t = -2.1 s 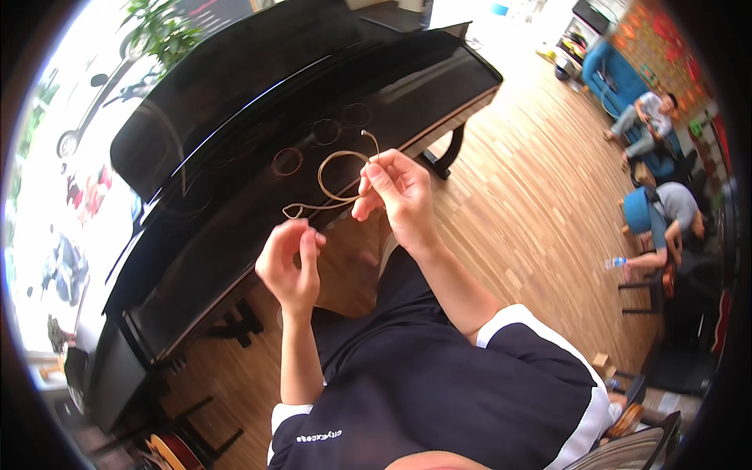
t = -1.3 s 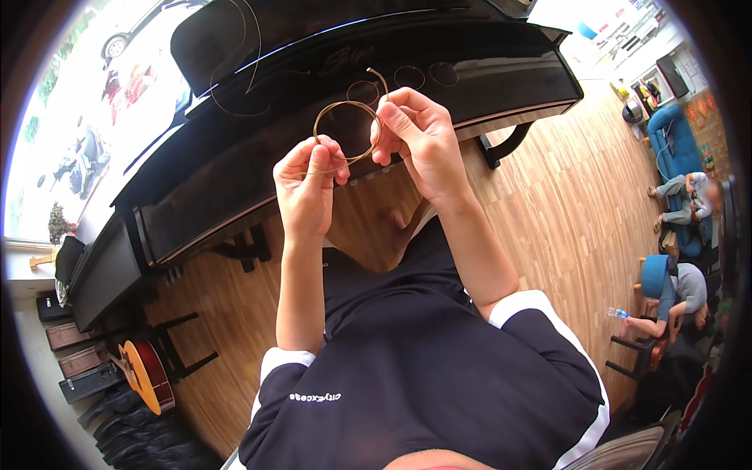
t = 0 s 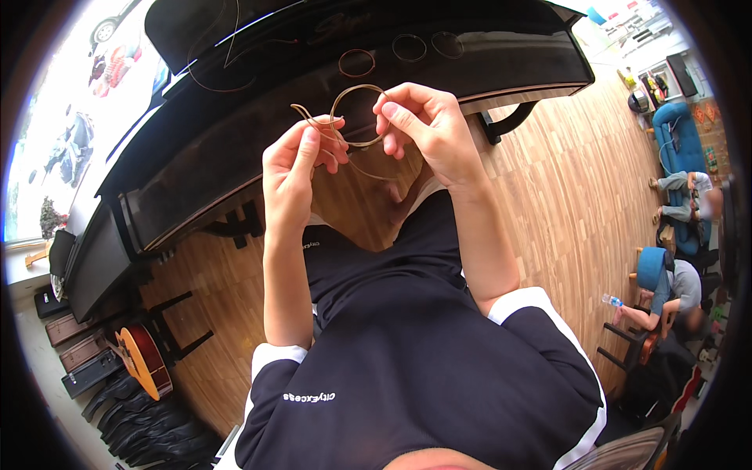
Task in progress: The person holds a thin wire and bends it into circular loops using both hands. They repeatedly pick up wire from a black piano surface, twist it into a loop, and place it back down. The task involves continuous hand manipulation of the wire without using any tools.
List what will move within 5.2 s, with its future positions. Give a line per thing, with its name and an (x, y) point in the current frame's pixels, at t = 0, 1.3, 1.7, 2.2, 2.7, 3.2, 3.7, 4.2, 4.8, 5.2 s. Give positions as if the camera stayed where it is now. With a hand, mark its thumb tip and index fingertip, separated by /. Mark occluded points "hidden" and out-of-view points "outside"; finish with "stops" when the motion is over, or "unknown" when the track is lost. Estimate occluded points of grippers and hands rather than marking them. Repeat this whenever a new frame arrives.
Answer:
bronze wire string: (357, 120) (345, 148) (351, 128) (331, 139) (334, 139) (347, 145) (341, 151) (347, 152) (340, 180) (340, 175)
left hand: (320, 129)/(339, 120) (331, 143)/(327, 137) (334, 156)/(316, 125) (301, 149)/(316, 152) (305, 152)/(321, 151) (315, 157)/(317, 147) (328, 160)/(333, 152) (279, 153)/(286, 146) (317, 165)/(323, 163) (315, 158)/(326, 168)
right hand: (384, 107)/(375, 111) (366, 144)/(365, 151) (380, 114)/(377, 122) (365, 140)/(359, 137) (363, 141)/(359, 141) (361, 147)/(379, 160) (360, 150)/(372, 164) (370, 143)/(379, 151) (361, 174)/(367, 178) (369, 157)/(376, 163)

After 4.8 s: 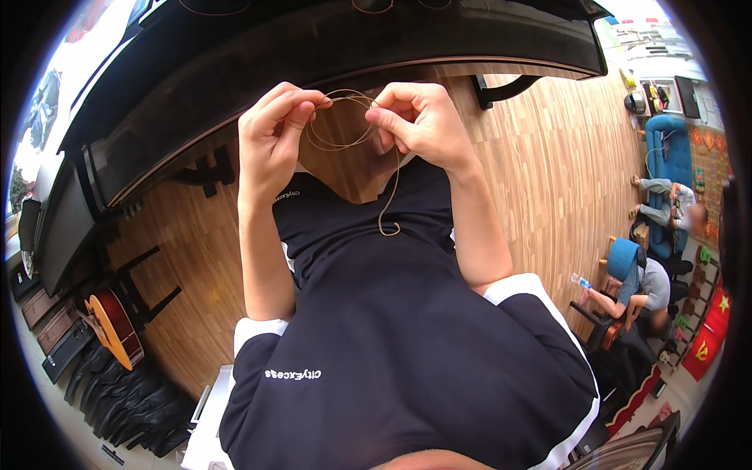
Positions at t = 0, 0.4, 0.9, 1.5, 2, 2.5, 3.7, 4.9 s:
bronze wire string: (342, 120) (343, 115) (309, 84) (315, 82) (362, 101) (368, 123) (364, 196) (320, 72)
left hand: (318, 100)/(325, 98) (314, 93)/(325, 105) (279, 88)/(299, 95) (288, 84)/(306, 91) (333, 98)/(337, 102) (346, 114)/(354, 116) (347, 133)/(354, 145) (84, 68)/(92, 69)
right hand: (367, 116)/(373, 122) (380, 98)/(386, 106) (426, 76)/(423, 82) (429, 92)/(413, 110) (396, 93)/(384, 110) (380, 115)/(372, 119) (420, 191)/(417, 189) (507, 149)/(502, 155)

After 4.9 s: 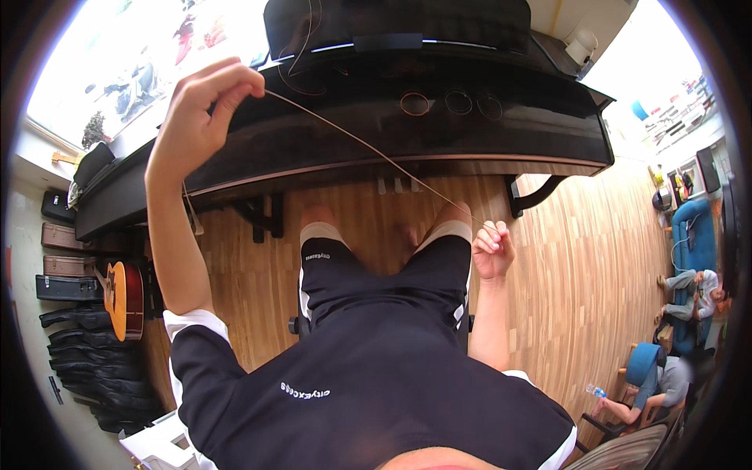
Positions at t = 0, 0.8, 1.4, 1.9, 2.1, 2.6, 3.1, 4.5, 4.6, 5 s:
bronze wire string: (367, 145) outside (378, 6) (378, 26) (390, 32) (372, 33) (389, 38) (380, 43) stops
silver wire string: (458, 103) (458, 103) (458, 103) (458, 103) (458, 103) (458, 103) (458, 103) (459, 111) (444, 111) (385, 164)
left hand: (251, 84)/(253, 87) outside outside outside outside outside outside (393, 115)/(399, 106) (396, 127)/(401, 116) (369, 174)/(375, 169)
right hand: (509, 232)/(504, 236) (449, 105)/(444, 104) (372, 34)/(364, 39) (400, 81)/(395, 93) (394, 79)/(389, 89) (388, 75)/(381, 79) (393, 79)/(389, 73) (459, 112)/(461, 111) (458, 114)/(456, 118) (414, 166)/(410, 167)

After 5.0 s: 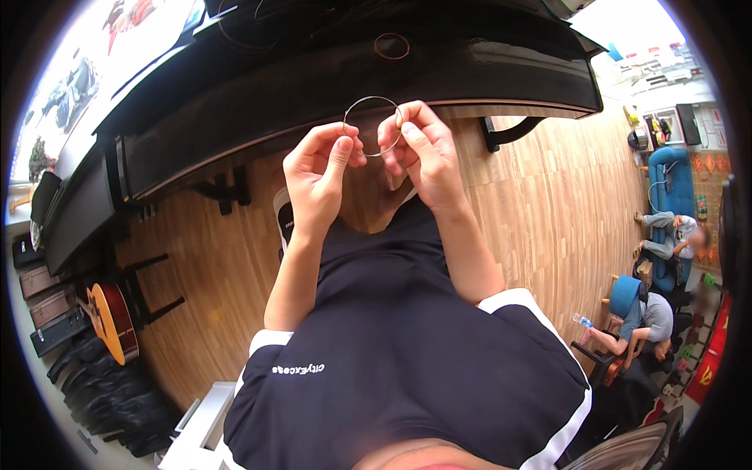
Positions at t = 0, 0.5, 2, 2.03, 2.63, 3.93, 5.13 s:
silver wire string: (372, 126) (379, 192) (369, 178) (368, 178) (359, 182) (366, 169) (367, 149)
left hand: (350, 137)/(356, 130) (354, 190)/(366, 198) (352, 174)/(352, 161) (352, 172)/(354, 161) (351, 163)/(348, 160) (344, 165)/(338, 152) (338, 153)/(343, 147)
right hand: (404, 122)/(400, 124) (386, 162)/(383, 159) (383, 167)/(378, 167) (382, 167)/(377, 168) (371, 165)/(371, 171) (380, 147)/(383, 153) (383, 143)/(386, 149)

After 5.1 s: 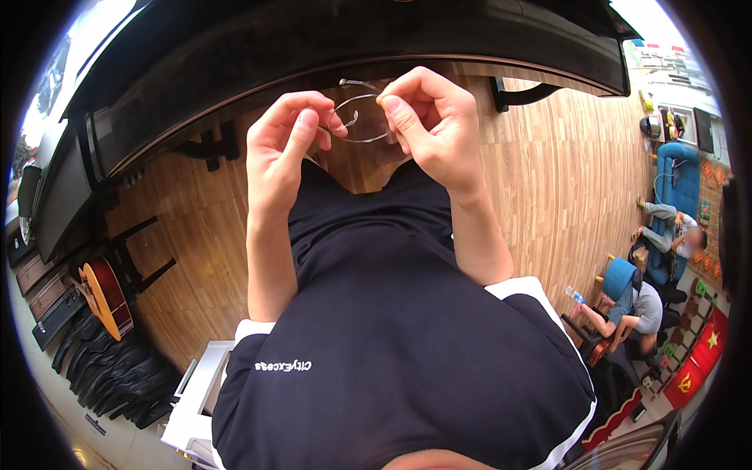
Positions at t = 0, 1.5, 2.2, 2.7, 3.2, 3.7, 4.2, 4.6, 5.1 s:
silver wire string: (362, 117) (361, 122) (357, 127) (356, 136) (373, 129) (372, 112) (385, 121) (394, 120) (365, 85)
left hand: (325, 114)/(332, 107) (327, 118)/(337, 104) (324, 113)/(324, 119) (327, 115)/(326, 126) (344, 115)/(344, 123) (335, 96)/(337, 111) (363, 102)/(360, 114) (379, 105)/(374, 116) (326, 81)/(331, 91)
right hand: (385, 103)/(388, 111) (388, 94)/(383, 101) (389, 97)/(385, 101) (377, 121)/(366, 115) (387, 111)/(397, 90) (408, 90)/(408, 87) (398, 116)/(389, 99) (401, 107)/(392, 93) (412, 114)/(413, 92)

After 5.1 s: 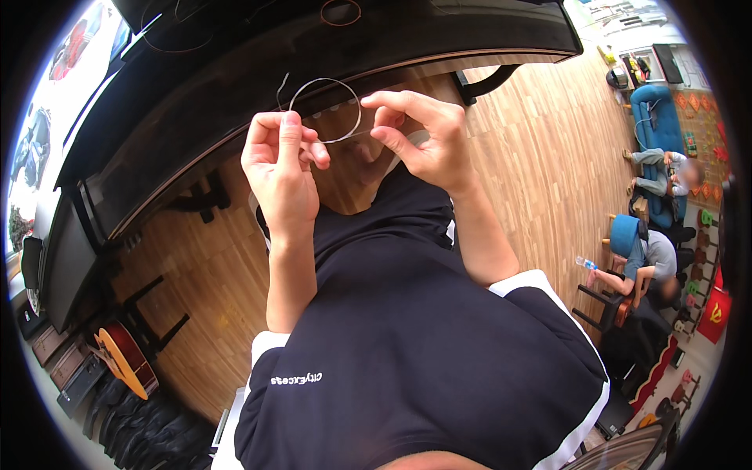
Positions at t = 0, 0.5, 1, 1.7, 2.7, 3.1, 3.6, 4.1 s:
silver wire string: (325, 110) (319, 110) (333, 109) (343, 123) (357, 128) (369, 127) (374, 130) (382, 148)
left hand: (290, 115)/(297, 122) (285, 117)/(289, 129) (305, 119)/(306, 130) (319, 118)/(317, 129) (331, 130)/(329, 135) (344, 134)/(342, 138) (355, 119)/(353, 122) (382, 125)/(382, 115)
right hand: (373, 126)/(369, 106) (381, 103)/(378, 92) (382, 102)/(375, 93) (371, 123)/(378, 145) (374, 122)/(382, 141) (380, 110)/(383, 102) (389, 125)/(383, 117) (391, 120)/(389, 123)

